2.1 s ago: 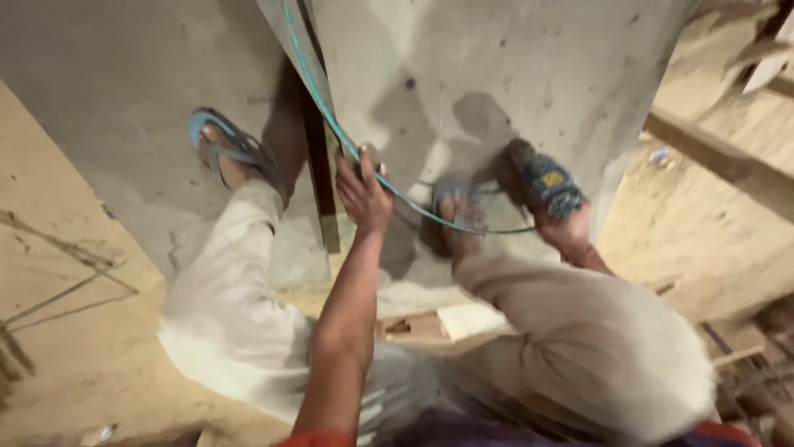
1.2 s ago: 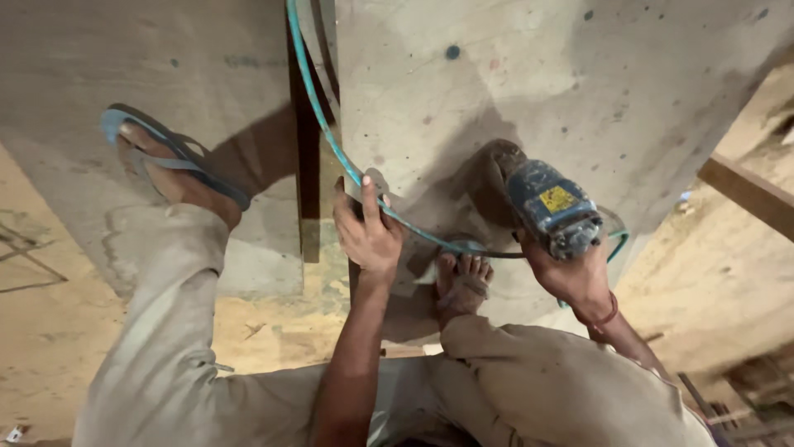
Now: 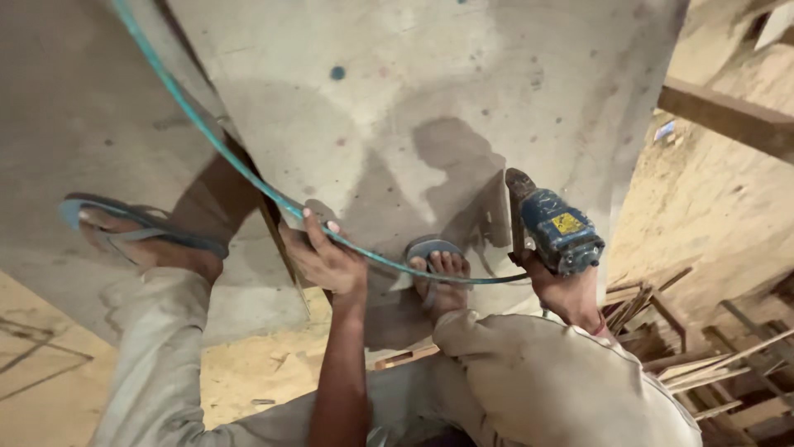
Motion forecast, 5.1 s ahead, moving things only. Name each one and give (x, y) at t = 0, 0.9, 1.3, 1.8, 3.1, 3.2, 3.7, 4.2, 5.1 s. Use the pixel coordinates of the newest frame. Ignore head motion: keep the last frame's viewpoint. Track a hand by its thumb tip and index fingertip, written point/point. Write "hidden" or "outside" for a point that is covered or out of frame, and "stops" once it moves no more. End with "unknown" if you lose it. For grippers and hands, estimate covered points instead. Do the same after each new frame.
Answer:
blue pneumatic nail gun: (555, 226) (553, 223) (550, 227) (534, 235) (501, 246) (516, 252) (531, 242) (527, 241) (479, 251)
left hand: (331, 224)/(305, 210) (334, 230)/(306, 217) (336, 231)/(307, 217) (333, 228)/(306, 216) (334, 221)/(302, 208) (329, 219)/(299, 208) (316, 214)/(292, 206) (316, 216)/(293, 208) (335, 209)/(313, 199)
right hand: (523, 254)/(521, 241) (525, 250)/(526, 236) (525, 251)/(529, 237) (512, 258)/(512, 250) (496, 279)/(505, 276) (502, 284)/(506, 281) (509, 265)/(508, 255) (508, 265)/(509, 252) (498, 287)/(487, 246)

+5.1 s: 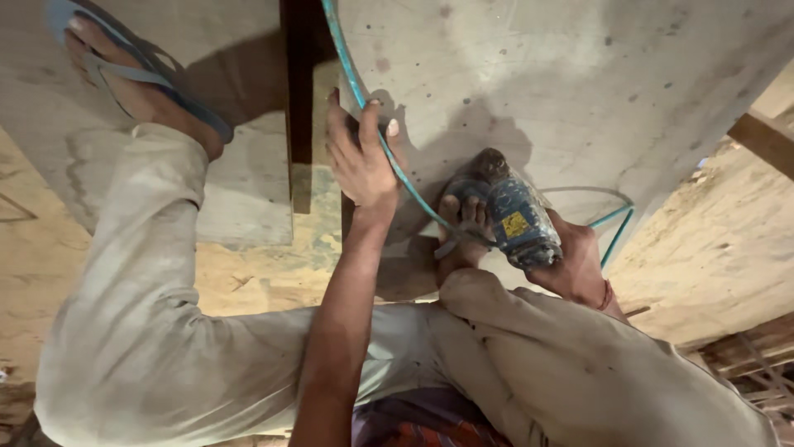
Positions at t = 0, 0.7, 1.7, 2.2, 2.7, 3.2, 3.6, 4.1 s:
blue pneumatic nail gun: (517, 219) (514, 222) (550, 213) (548, 205) (539, 212) (537, 212) (537, 245) (548, 232)
teal air hose: (371, 122) (371, 123) (319, 173) (327, 172) (316, 174) (319, 183) (314, 200) (313, 200)
left hand: (390, 121)/(370, 101) (391, 123)/(371, 103) (343, 188)/(318, 165) (353, 179)/(325, 155) (342, 179)/(310, 155) (344, 189)/(309, 164) (340, 210)/(307, 188) (337, 210)/(303, 188)
right hand: (526, 260)/(527, 215) (520, 262)/(523, 218) (531, 239)/(533, 237) (526, 230)/(535, 220) (521, 232)/(538, 219) (517, 241)/(547, 216) (515, 265)/(521, 255) (521, 253)/(530, 234)

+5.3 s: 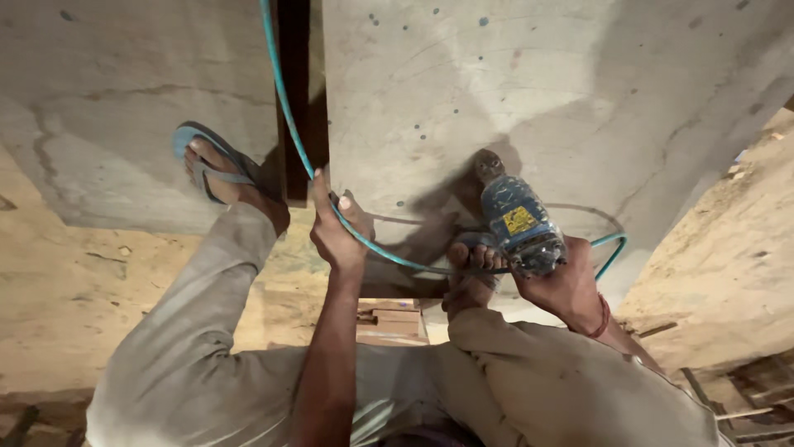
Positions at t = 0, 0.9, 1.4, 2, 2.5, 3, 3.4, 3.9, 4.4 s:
blue pneumatic nail gun: (519, 221) (570, 264) (570, 252) (575, 250) (575, 252) (564, 250) (502, 253) stops
right hand: (511, 253)/(519, 244) (544, 285)/(544, 269) (543, 278)/(548, 263) (539, 276)/(552, 263) (544, 276)/(553, 259) (538, 280)/(552, 277) (529, 287)/(525, 238) (524, 285)/(518, 235) (524, 284)/(518, 235)

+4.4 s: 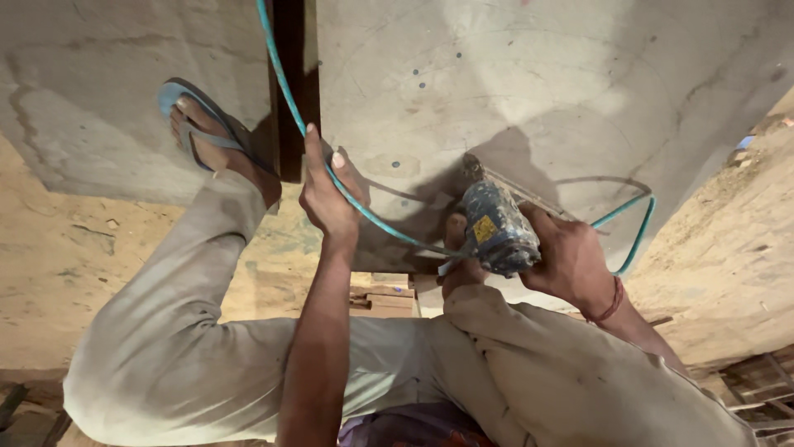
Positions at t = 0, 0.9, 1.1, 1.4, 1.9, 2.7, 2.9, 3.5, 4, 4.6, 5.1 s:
blue pneumatic nail gun: (496, 223) (568, 252) (555, 252) (545, 249) (547, 257) (544, 256) (543, 252) (486, 271) (476, 260) (472, 256) (505, 245)
teal air hose: (320, 156) (334, 153) (335, 153) (334, 151) (335, 160) (348, 192) (348, 193) (340, 193) (339, 197) (339, 190) (337, 183)
left hand: (337, 154)/(306, 126) (361, 153)/(332, 126) (360, 153)/(333, 127) (359, 152)/(333, 127) (360, 163)/(334, 134) (371, 193)/(344, 169) (370, 196)/(342, 174) (364, 196)/(339, 170) (363, 199)/(337, 172) (362, 195)/(336, 169) (364, 188)/(336, 158)
right hand: (522, 258)/(518, 205) (540, 277)/(549, 262) (534, 280)/(536, 276) (534, 287)/(528, 272) (527, 289)/(549, 278) (538, 279)/(560, 232) (540, 271)/(564, 229) (506, 283)/(505, 254) (500, 274)/(497, 251) (498, 277)/(495, 249) (522, 271)/(532, 226)

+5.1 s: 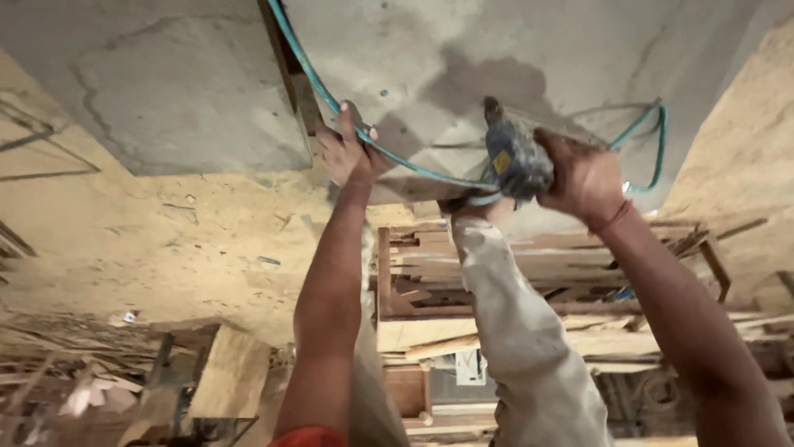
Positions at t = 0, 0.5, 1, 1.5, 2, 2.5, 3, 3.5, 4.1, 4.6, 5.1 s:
blue pneumatic nail gun: (516, 156) (528, 188) (538, 214) (545, 198) (538, 211) (491, 200) (490, 208) (481, 206) (477, 215) (536, 220) (562, 247)
teal air hose: (349, 124) (402, 144) (332, 133) (330, 129) (330, 129) (341, 147) (344, 140) (347, 139) (345, 137) (367, 146) (379, 153)
left hand: (376, 124)/(342, 100) (363, 113)/(343, 93) (352, 136)/(327, 112) (351, 133)/(324, 110) (352, 137)/(326, 114) (353, 146)/(327, 119) (362, 143)/(333, 117) (366, 142)/(338, 121) (363, 140)/(334, 113) (375, 148)/(369, 126) (403, 162)/(390, 150)
right hand: (537, 179)/(541, 131) (518, 203)/(525, 176) (508, 232)/(514, 226) (514, 217)/(520, 213) (507, 227)/(520, 218) (486, 224)/(496, 201) (494, 230)/(502, 206) (484, 232)/(493, 196) (474, 238)/(493, 205) (506, 235)/(512, 231) (527, 252)/(533, 251)

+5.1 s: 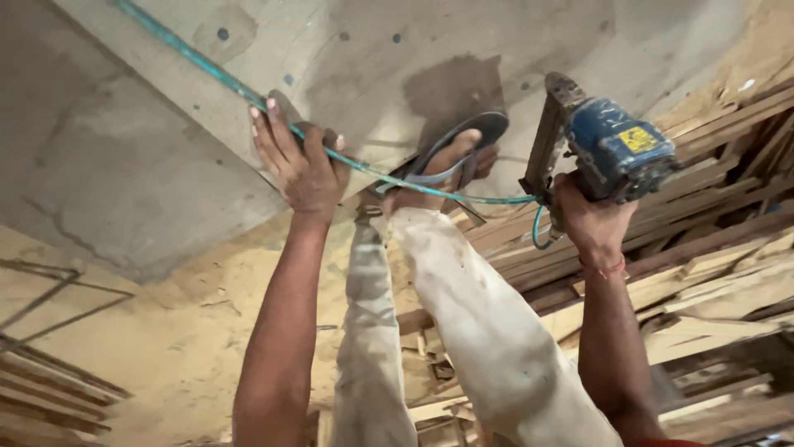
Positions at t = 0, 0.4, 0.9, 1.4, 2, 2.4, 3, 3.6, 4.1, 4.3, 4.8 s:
blue pneumatic nail gun: (610, 145) (554, 157) (555, 157) (563, 116) (556, 88) (550, 91) (538, 147) (463, 183) (465, 177) (461, 177) (581, 132)
right hand: (563, 177)/(573, 173) (527, 183)/(538, 163) (529, 176)/(531, 166) (539, 141)/(547, 125) (549, 120)/(584, 119) (549, 130)/(570, 131) (524, 176)/(533, 171) (467, 219)/(481, 171) (464, 215)/(477, 161) (467, 210)/(481, 167) (545, 177)/(552, 161)

